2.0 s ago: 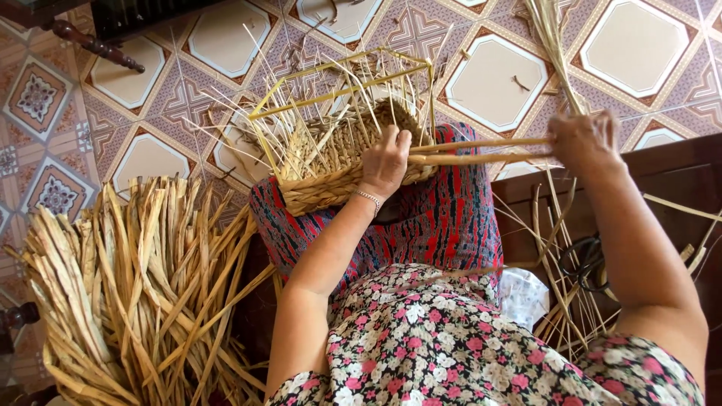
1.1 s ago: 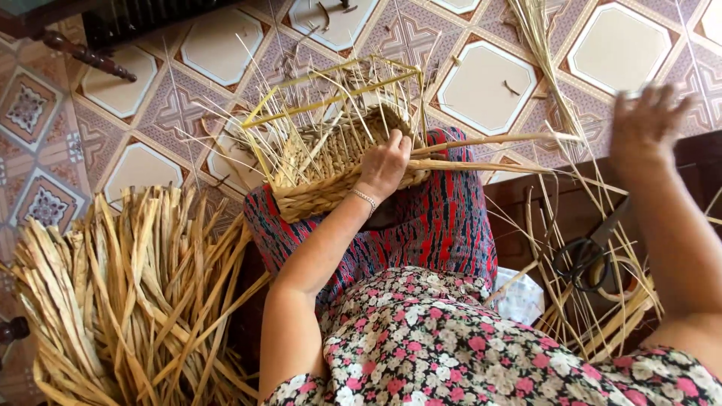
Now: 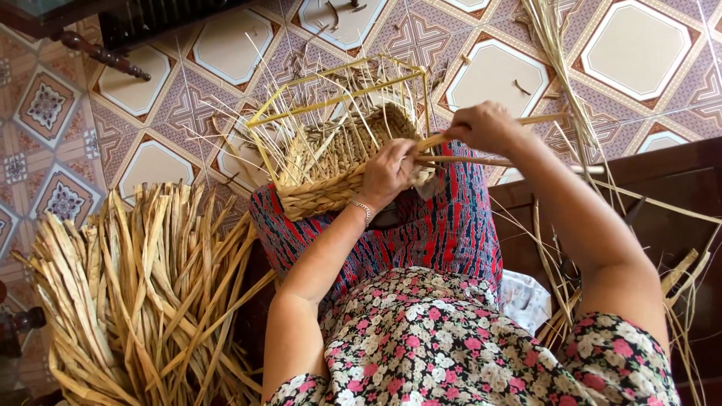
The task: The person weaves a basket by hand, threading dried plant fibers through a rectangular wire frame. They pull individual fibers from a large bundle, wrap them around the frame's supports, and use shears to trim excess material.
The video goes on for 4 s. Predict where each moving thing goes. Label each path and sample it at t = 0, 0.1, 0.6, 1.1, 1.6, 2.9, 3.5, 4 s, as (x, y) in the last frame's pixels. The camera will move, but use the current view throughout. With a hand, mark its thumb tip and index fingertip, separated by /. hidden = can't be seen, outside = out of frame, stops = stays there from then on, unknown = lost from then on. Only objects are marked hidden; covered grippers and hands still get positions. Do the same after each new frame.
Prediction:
woven basket with yellow wire frame: (344, 140) (344, 141) (343, 140) (344, 140) (344, 142) (342, 145) (339, 150) (357, 125)
left hand: (420, 157)/(416, 146) (416, 158)/(414, 151) (412, 147)/(407, 144) (424, 157)/(422, 152) (424, 152)/(419, 153) (419, 155)/(421, 159) (426, 140)/(422, 150) (371, 124)/(368, 137)
right hand: (443, 139)/(453, 140) (434, 148)/(443, 143) (432, 156)/(445, 156) (443, 166)/(451, 163) (447, 123)/(444, 129) (432, 137)/(427, 128) (441, 129)/(442, 127) (443, 120)/(437, 92)

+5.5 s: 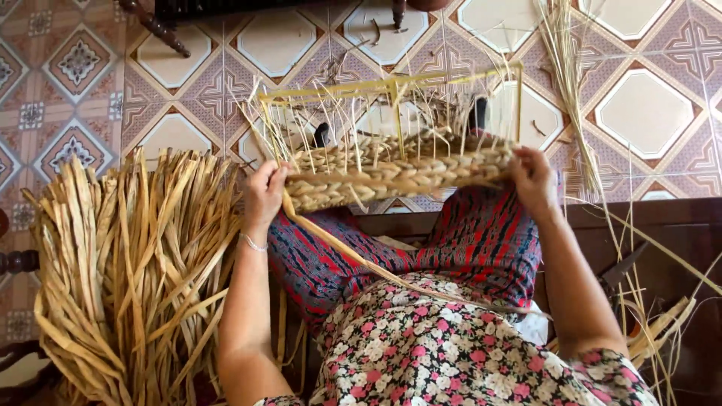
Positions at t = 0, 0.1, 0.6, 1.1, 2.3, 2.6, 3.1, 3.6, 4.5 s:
woven basket with yellow wire frame: (395, 147) (401, 152) (401, 158) (396, 169) (327, 179) (343, 167) (361, 171) (388, 163) (401, 166)
single dried plant fiber strand: hidden hidden hidden hidden hidden hidden (273, 149) (309, 153) (369, 159)
left hand: (285, 165)/(288, 166) (289, 176)/(291, 179) (289, 183)/(289, 182) (296, 189)/(300, 184) (132, 228)/(119, 236) (122, 235)/(106, 240) (237, 228)/(233, 221) (260, 198)/(261, 190) (303, 192)/(308, 178)
right hand: (513, 161)/(519, 151) (515, 175)/(521, 167) (497, 184)/(512, 181) (331, 273)/(320, 266) (276, 199)/(268, 194) (287, 193)/(284, 188) (270, 122)/(266, 124) (467, 77)/(466, 78) (320, 174)/(320, 172)

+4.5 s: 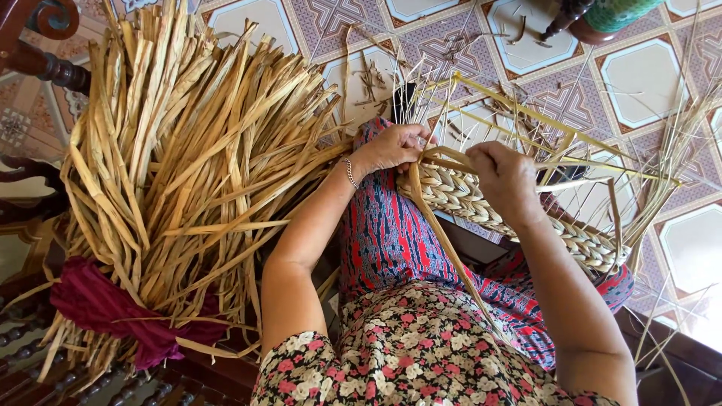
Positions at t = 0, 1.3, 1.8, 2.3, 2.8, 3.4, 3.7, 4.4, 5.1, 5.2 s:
woven basket with yellow wire frame: (528, 185) (532, 189) (536, 186) (534, 186) (541, 187) stops
single dried plant fiber strand: (525, 166) (525, 173) (457, 209) hidden hidden hidden hidden hidden hidden hidden
left hand: (423, 156)/(434, 145) (421, 153)/(428, 153) (416, 159)/(427, 156) (429, 157)/(417, 164) (443, 153)/(436, 142) (446, 190)/(441, 178) (451, 167)/(450, 157) (449, 157)/(461, 134) (471, 181)/(457, 167) (473, 180)/(457, 164)
right hand: (477, 154)/(474, 152) (446, 163)/(429, 158) (464, 226)/(473, 224) (447, 205)/(454, 208) (484, 188)/(505, 195) (511, 154)/(518, 163) (499, 175)/(507, 176) (470, 216)/(481, 204) (465, 218)/(471, 216) (469, 217)/(475, 214)

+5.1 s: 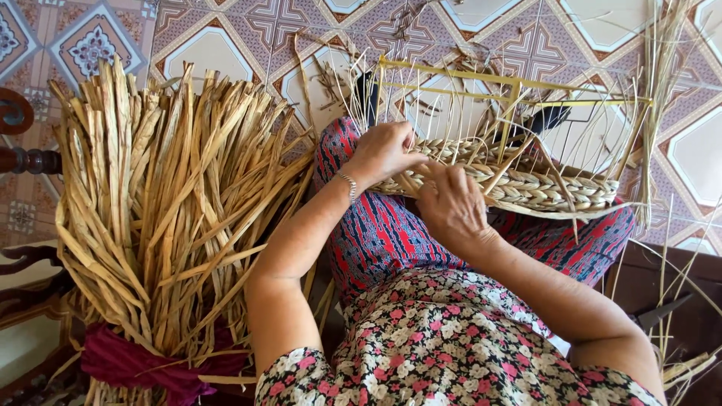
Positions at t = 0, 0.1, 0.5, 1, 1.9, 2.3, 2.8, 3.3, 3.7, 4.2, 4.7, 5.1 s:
left hand: (425, 155)/(408, 146) (428, 154)/(409, 143) (425, 142)/(404, 144) (407, 152)/(404, 154) (420, 173)/(408, 166) (411, 169)/(405, 162) (405, 150)/(399, 141) (414, 145)/(411, 122) (412, 143)/(410, 136) (410, 144)/(413, 141) (419, 178)/(427, 154) (427, 171)/(421, 166)
right hand: (425, 194)/(430, 191) (430, 192)/(435, 188) (432, 179)/(441, 178) (430, 176)/(422, 147) (458, 156)/(459, 162) (431, 162)/(437, 157) (418, 165)/(440, 164) (485, 184)/(484, 172) (506, 180)/(490, 165) (537, 190)/(538, 186) (456, 158)/(448, 152) (452, 145)/(483, 133)

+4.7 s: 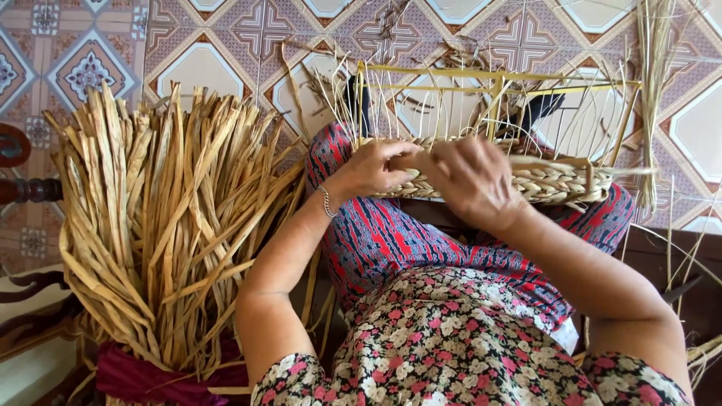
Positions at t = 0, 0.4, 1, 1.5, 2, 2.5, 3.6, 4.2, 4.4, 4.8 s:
left hand: (409, 176)/(416, 151) (417, 168)/(411, 164) (411, 166)/(403, 161) (408, 161)/(407, 149) (406, 166)/(403, 131) (404, 161)/(404, 144) (428, 145)/(417, 150) (419, 184)/(423, 164) (433, 184)/(419, 165) (420, 157)/(418, 150)
right hand: (439, 154)/(430, 149) (437, 141)/(467, 126) (462, 140)/(465, 147) (462, 131)/(461, 143) (451, 140)/(454, 140) (434, 152)/(450, 153) (442, 190)/(449, 181) (448, 163)/(450, 161) (463, 154)/(472, 156) (467, 152)/(492, 156)

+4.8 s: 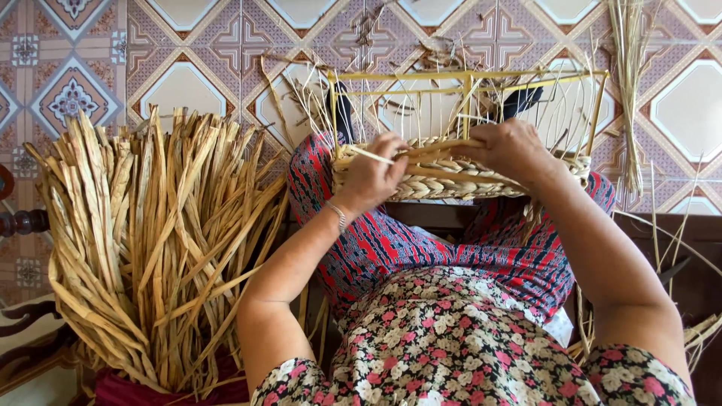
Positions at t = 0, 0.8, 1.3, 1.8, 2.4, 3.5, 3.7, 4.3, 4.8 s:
left hand: (406, 160)/(403, 153) (406, 144)/(399, 144) (406, 143)/(405, 131) (407, 141)/(405, 139) (413, 167)/(419, 156) (413, 159)/(410, 149) (420, 147)/(414, 131) (436, 147)/(425, 152) (428, 163)/(430, 157)
right hand: (451, 151)/(477, 154) (428, 166)/(447, 164) (560, 179)/(555, 172) (623, 190)/(656, 186) (459, 168)/(468, 164) (437, 157)/(465, 155) (451, 177)/(469, 179) (459, 180)/(465, 170) (456, 172)/(453, 144)

